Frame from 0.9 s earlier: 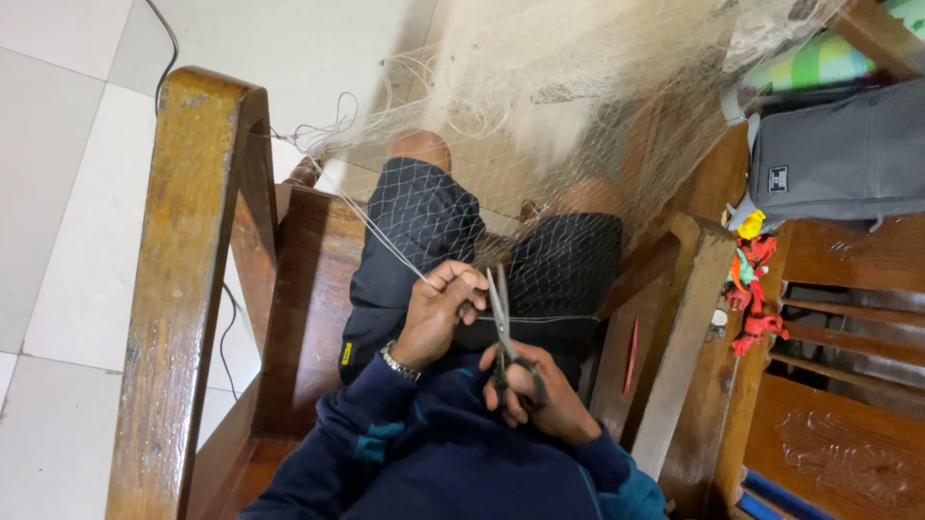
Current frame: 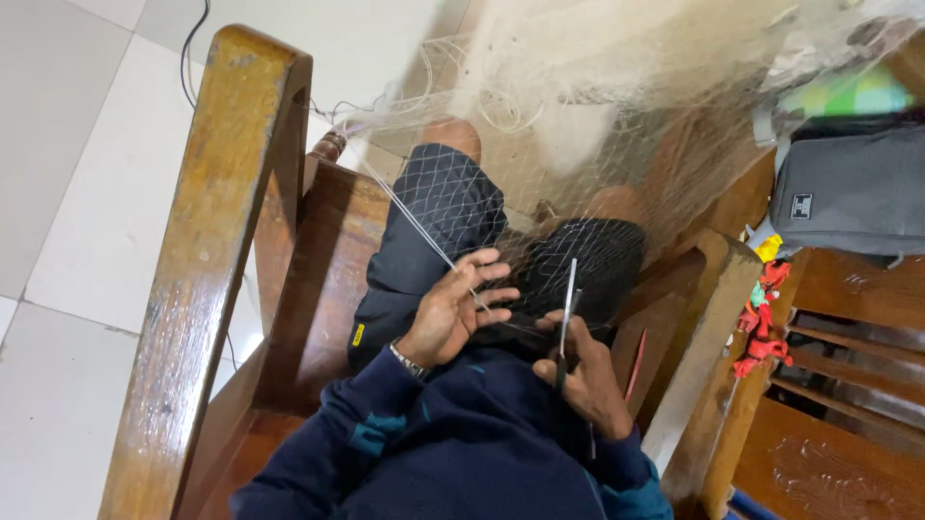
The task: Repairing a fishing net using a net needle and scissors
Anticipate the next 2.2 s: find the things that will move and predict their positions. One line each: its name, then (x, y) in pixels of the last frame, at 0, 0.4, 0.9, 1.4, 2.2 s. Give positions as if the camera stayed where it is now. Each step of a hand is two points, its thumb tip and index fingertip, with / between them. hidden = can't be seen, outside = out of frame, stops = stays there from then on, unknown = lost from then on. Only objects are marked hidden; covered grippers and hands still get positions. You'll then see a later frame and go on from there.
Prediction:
metal scissors with black handles: (564, 338) (564, 337) (569, 331) (591, 331) (559, 368)
left hand: (469, 266)/(493, 253) (493, 303)/(488, 283) (493, 297)/(484, 278) stops
right hand: (529, 364)/(546, 315) (534, 360)/(545, 318) (539, 356)/(547, 315) (561, 360)/(564, 314) (570, 413)/(531, 390)

